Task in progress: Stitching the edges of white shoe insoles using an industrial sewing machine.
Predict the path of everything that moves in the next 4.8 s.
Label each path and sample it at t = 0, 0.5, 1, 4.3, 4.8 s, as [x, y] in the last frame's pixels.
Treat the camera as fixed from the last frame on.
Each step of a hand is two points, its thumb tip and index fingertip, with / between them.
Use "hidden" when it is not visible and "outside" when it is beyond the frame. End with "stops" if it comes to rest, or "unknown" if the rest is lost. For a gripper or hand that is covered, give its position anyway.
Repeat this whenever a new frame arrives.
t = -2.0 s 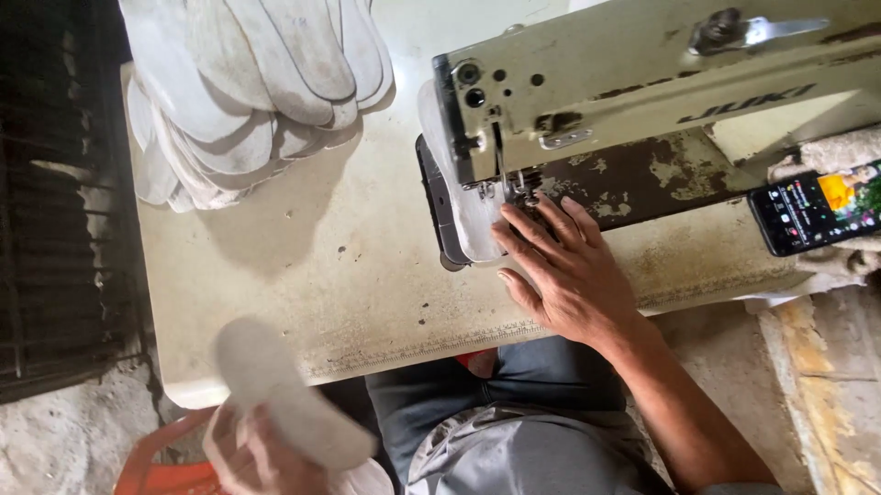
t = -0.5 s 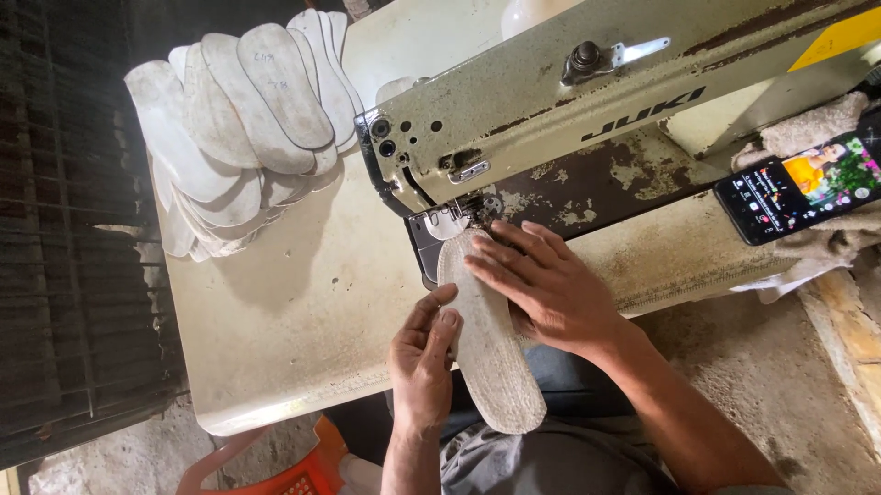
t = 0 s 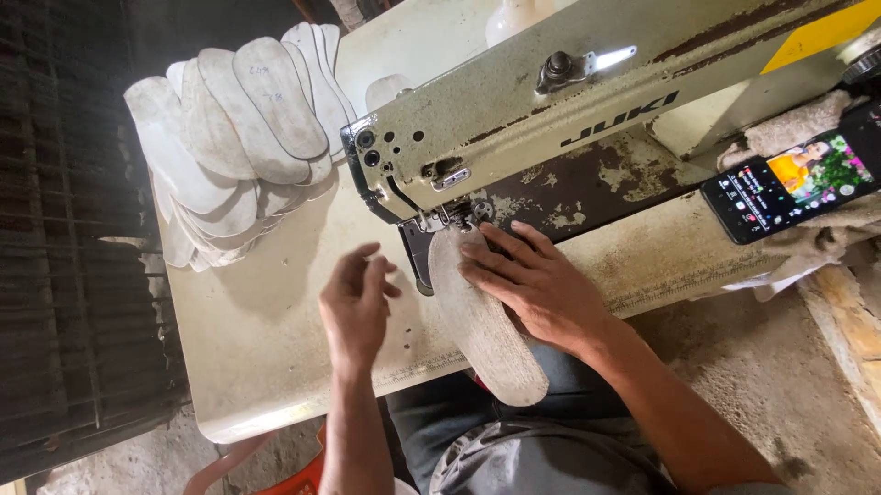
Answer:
white shoe insole: [410, 154] [400, 132] [387, 103] [227, 133] [227, 133]
grayish-white shoe insole: [483, 316] [470, 302] [464, 288] [401, 249] [403, 247]
white shoe insole: hidden hidden hidden [197, 478] [329, 312]
left hand: [379, 260]/[379, 249] [394, 153]/[392, 158] [386, 125]/[379, 128] [201, 489]/[197, 482] [301, 313]/[298, 293]
right hand: [514, 290]/[462, 269] [487, 290]/[459, 270] [489, 299]/[466, 278] [447, 313]/[425, 271] [448, 306]/[426, 272]

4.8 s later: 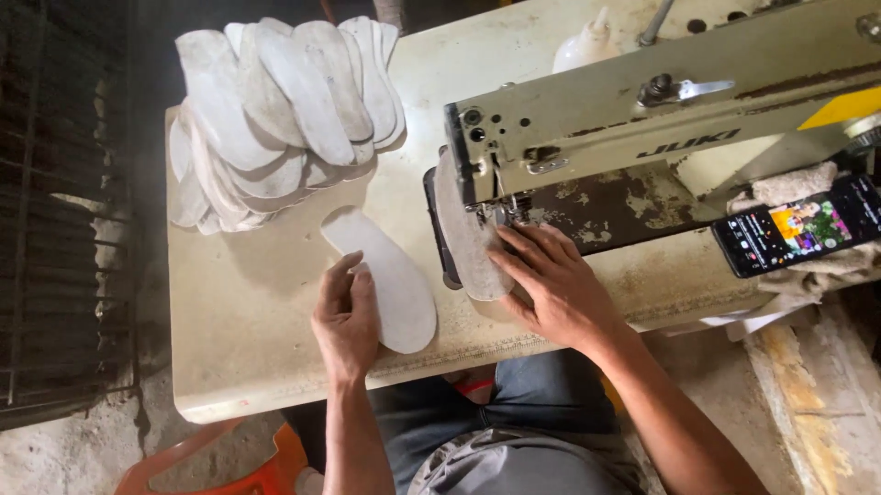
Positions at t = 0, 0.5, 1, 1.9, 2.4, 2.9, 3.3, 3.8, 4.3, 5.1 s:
grayish-white shoe insole: [467, 228] [475, 233] [471, 224] [442, 182] [435, 167] [437, 156] [442, 142] [442, 142] [442, 142] [442, 125]
white shoe insole: [385, 279] [380, 284] [379, 286] [390, 296] [469, 329] [478, 317] [479, 304] [475, 296] [478, 288] [476, 281]
left hand: [359, 276]/[358, 256] [355, 276]/[356, 265] [356, 278]/[354, 267] [362, 289]/[370, 279] [445, 301]/[461, 299] [453, 291]/[469, 291] [455, 278]/[469, 279] [451, 273]/[462, 269] [455, 269]/[465, 263] [429, 179]/[418, 174]
right hand: [501, 290]/[487, 253] [502, 293]/[495, 259] [501, 296]/[497, 263] [478, 278]/[471, 244] [483, 280]/[472, 229] [486, 279]/[477, 231] [490, 274]/[480, 243] [500, 262]/[484, 245] [503, 264]/[486, 245] [496, 287]/[483, 252]

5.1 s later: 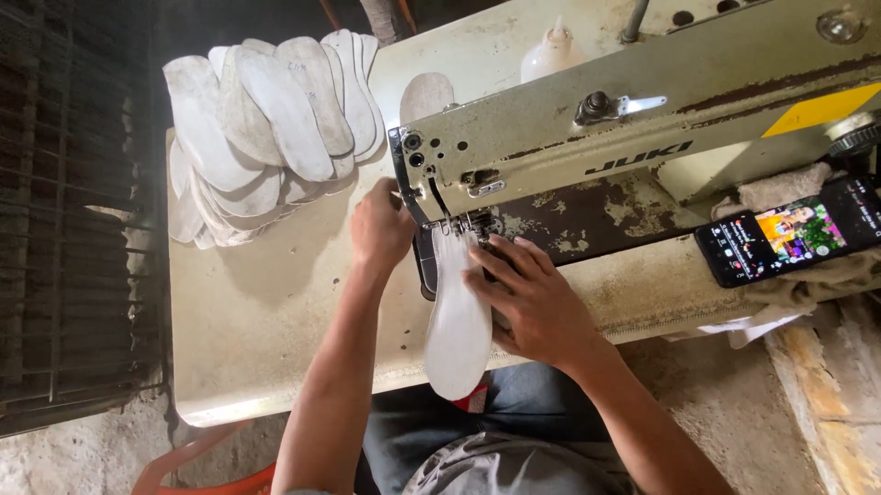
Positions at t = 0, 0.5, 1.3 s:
grayish-white shoe insole: [427, 143] [404, 113] [300, 163]
white shoe insole: [458, 311] [454, 302] [430, 284]
left hand: [415, 200]/[405, 193] [394, 152]/[388, 155] [223, 484]/[212, 485]
right hand: [481, 317]/[465, 281] [478, 307]/[464, 288] [463, 316]/[441, 280]

